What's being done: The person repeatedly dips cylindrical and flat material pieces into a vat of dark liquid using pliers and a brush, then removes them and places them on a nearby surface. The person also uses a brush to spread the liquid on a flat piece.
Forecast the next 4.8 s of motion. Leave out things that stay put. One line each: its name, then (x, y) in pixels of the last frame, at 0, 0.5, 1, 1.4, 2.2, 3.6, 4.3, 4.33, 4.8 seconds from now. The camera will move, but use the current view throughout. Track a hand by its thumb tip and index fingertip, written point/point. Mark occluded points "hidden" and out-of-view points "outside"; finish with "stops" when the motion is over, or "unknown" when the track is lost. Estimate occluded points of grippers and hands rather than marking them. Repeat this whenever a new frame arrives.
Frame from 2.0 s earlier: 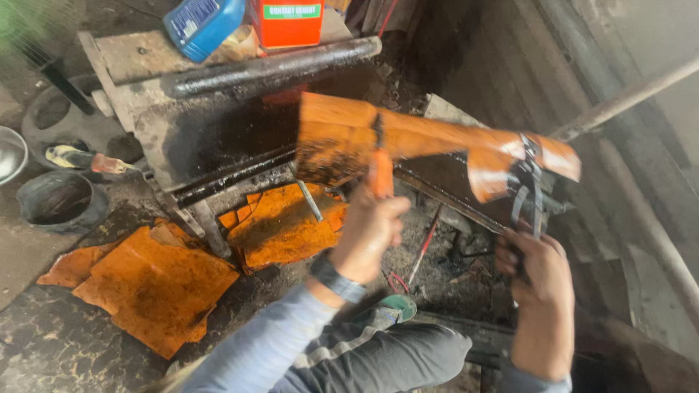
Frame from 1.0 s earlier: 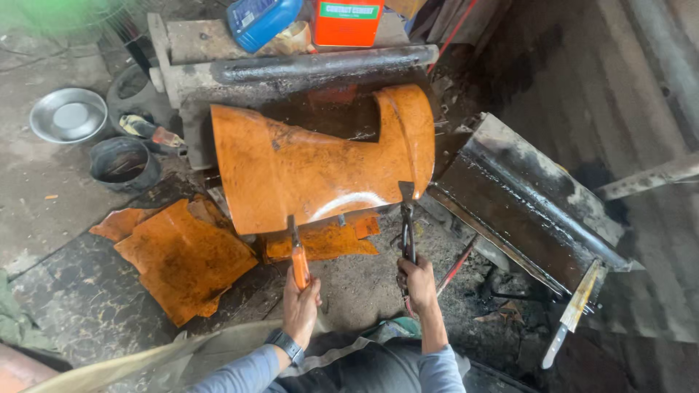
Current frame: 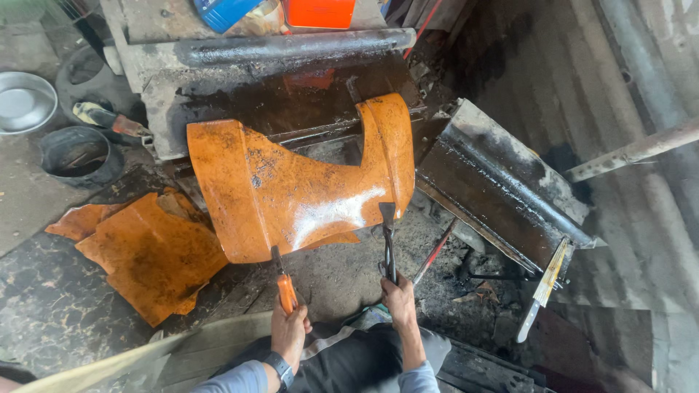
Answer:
curved orange plastic sheet with notch: (306, 196) (303, 204) (299, 207) (298, 210) (293, 211) (306, 195) (297, 148) (297, 146) (306, 139)
orange-handled pliers: (285, 288) (284, 298) (283, 299) (284, 302) (279, 305) (273, 280) (264, 208) (263, 203) (268, 182)
dark metal flat-jaw tongs: (389, 247) (386, 257) (384, 257) (384, 260) (382, 259) (386, 246) (373, 172) stops
left hand: (304, 308)/(294, 294) (302, 316)/(297, 307) (302, 321)/(297, 309) (302, 324)/(295, 308) (299, 327)/(293, 316) (282, 297)/(270, 281) (283, 227)/(275, 218) (284, 222)/(276, 213) (289, 200)/(281, 191)
right hand: (383, 279)/(380, 273) (382, 288)/(379, 275) (382, 291)/(381, 275) (382, 293)/(379, 279) (382, 291)/(378, 291) (389, 278)/(387, 283) (376, 202)/(377, 208) (375, 198)/(375, 202) (372, 198)/(371, 205)

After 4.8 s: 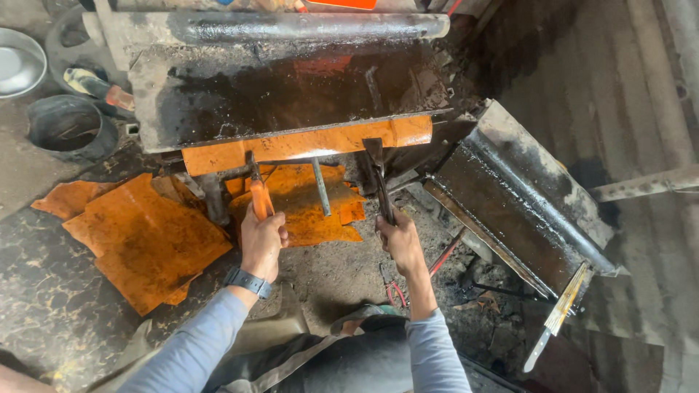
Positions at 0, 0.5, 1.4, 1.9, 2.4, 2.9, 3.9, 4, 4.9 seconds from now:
curved orange plastic sheet with notch: (308, 144) (252, 156) (214, 148) (196, 154) (199, 143) hidden hidden hidden hidden
orange-handled pliers: (259, 194) (253, 192) (223, 221) (227, 228) (225, 223) (233, 225) (258, 237) (259, 232) (344, 228)
dark metal flat-jaw tongs: (380, 183) (372, 173) (311, 175) (295, 175) (279, 179) (279, 175) (340, 148) (335, 148) (356, 219)
left hand: (283, 216)/(275, 205) (274, 213)/(267, 206) (238, 251)/(232, 244) (243, 257)/(236, 249) (240, 252)/(235, 242) (245, 258)/(243, 237) (267, 264)/(265, 256) (269, 262)/(264, 255) (335, 236)/(335, 240)
right hand: (379, 218)/(377, 225) (373, 203)/(371, 187) (316, 212)/(323, 189) (290, 193)/(296, 172) (282, 216)/(288, 188) (277, 202)/(286, 176) (342, 181)/(343, 166) (336, 180)/(339, 164) (342, 249)/(343, 240)

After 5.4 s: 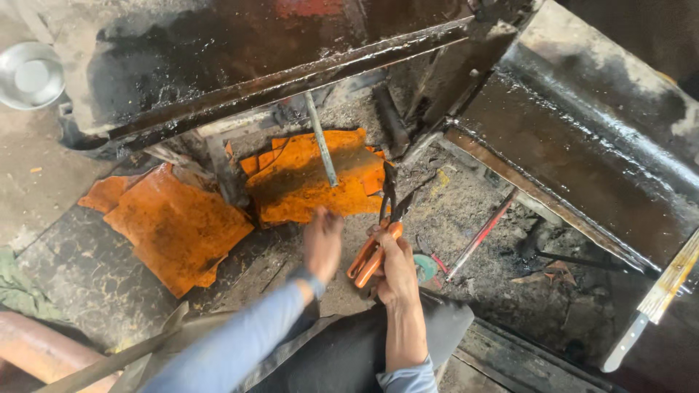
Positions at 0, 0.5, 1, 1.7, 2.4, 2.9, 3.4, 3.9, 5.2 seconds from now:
orange-handled pliers: (382, 242) (386, 242) (381, 227) (398, 218) (390, 221) (393, 216) (392, 212) (403, 209) (466, 329)
dark metal flat-jaw tongs: (388, 202) (388, 201) (378, 182) (398, 174) (386, 180) (393, 175) (391, 163) (412, 173) (497, 290)
gray metal jack lever: (321, 140) (325, 109) (319, 124) (334, 151) (314, 172) (319, 149) (320, 171) hidden (312, 110)
left hand: (338, 211)/(333, 216) (335, 119)/(335, 129) (333, 146)/(341, 152) (345, 158)/(334, 151) (328, 181)/(325, 177) (344, 145)/(342, 150) (338, 170)/(331, 167) (339, 122)/(333, 129) (387, 184)/(372, 173)
right hand: (376, 231)/(372, 231) (382, 229)/(377, 232) (377, 220)/(374, 224) (394, 206)/(390, 211) (383, 211)/(379, 214) (387, 208)/(382, 211) (384, 205)/(379, 208) (399, 211)/(394, 211) (464, 313)/(457, 307)

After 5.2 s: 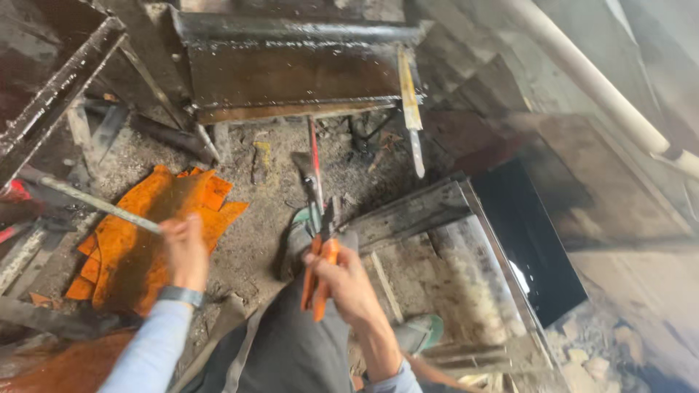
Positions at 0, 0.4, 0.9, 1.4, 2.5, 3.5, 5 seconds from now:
orange-handled pliers: (323, 262) (431, 318) (382, 294) (368, 299) outside outside (494, 275)
dark metal flat-jaw tongs: (316, 216) (444, 279) (472, 309) (473, 301) outside outside (498, 297)
gray metal jack lever: (96, 203) (110, 189) stops
broken cream pipe piece: hidden hidden hidden hidden outside outside (542, 278)
left hand: (193, 214)/(178, 215) (420, 363)/(431, 306) (387, 316)/(385, 314) (372, 315)/(370, 313) outside outside (501, 300)/(502, 306)
right hand: (309, 256)/(307, 254) (420, 318)/(411, 318) (442, 345)/(438, 339) (458, 325)/(440, 329) outside outside (579, 321)/(583, 316)

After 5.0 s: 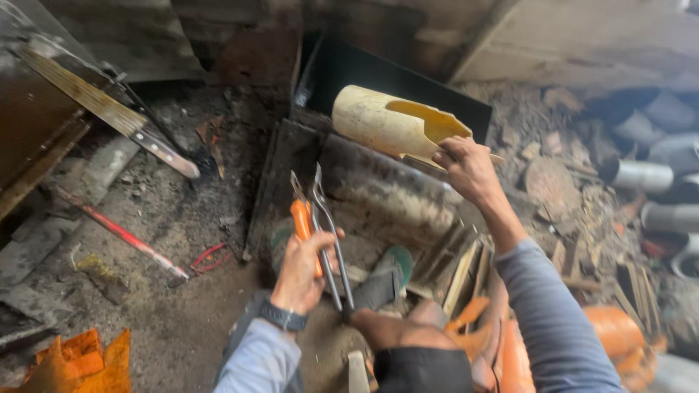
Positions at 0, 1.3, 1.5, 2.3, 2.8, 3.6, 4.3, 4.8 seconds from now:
orange-handled pliers: (303, 218) (252, 258) (126, 330) (105, 246) hidden hidden hidden (124, 280)
dark metal flat-jaw tongs: (327, 235) (271, 252) (243, 277) (183, 259) (197, 254) (199, 252) (200, 251) (139, 268)
broken cream pipe piece: (402, 128) (357, 97) stops
left hand: (331, 236)/(339, 237) (274, 271)/(272, 261) (156, 336)/(151, 321) (111, 240)/(109, 244) (107, 243)/(115, 246) (92, 244)/(99, 245) (99, 243)/(105, 243) (128, 275)/(138, 272)
right hand: (437, 158)/(439, 148) (286, 294)/(296, 283) (255, 296)/(258, 307) (200, 275)/(214, 287) (217, 270)/(227, 280) (220, 269)/(231, 279) (223, 268)/(233, 278) (165, 301)/(183, 301)

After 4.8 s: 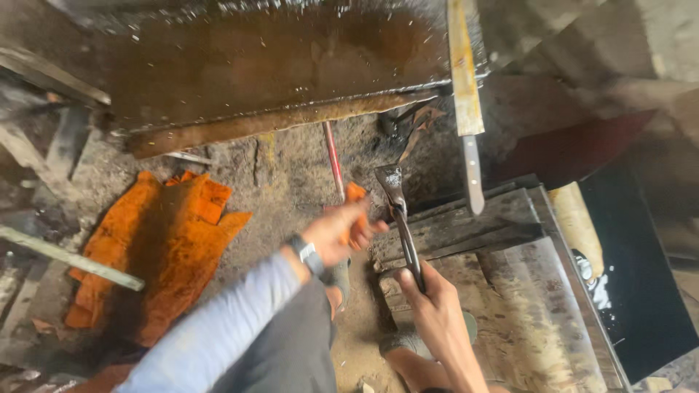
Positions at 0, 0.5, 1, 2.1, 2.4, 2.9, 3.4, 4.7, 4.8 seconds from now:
orange-handled pliers: (355, 202) (331, 265) (294, 231) (301, 231) (297, 231) (294, 241) (314, 245) (346, 262) (363, 268)
dark metal flat-jaw tongs: (402, 224) (356, 298) (322, 257) (328, 260) (327, 260) (333, 279) (339, 272) (363, 298) (389, 300)
long stained knife: (467, 109) (477, 99) (395, 221) (363, 148) (361, 184) (418, 261) (470, 132) (469, 103) (469, 103)
mottled yellow plastic sheet: hidden hidden hidden (270, 112) (273, 145) (284, 166) stops
left hand: (365, 204)/(366, 205) (369, 283)/(365, 289) (327, 239)/(323, 239) (333, 240)/(332, 240) (330, 238)/(329, 239) (326, 242)/(324, 241) (346, 257)/(343, 257) (375, 268)/(371, 279) (380, 268)/(379, 281)
right hand: (402, 275)/(402, 282) (458, 205)/(509, 169) (391, 315)/(400, 276) (345, 191)/(353, 190) (346, 237)/(358, 235) (422, 329)/(434, 325) (462, 195)/(485, 174) (359, 343)/(366, 316) (385, 334)/(382, 325)

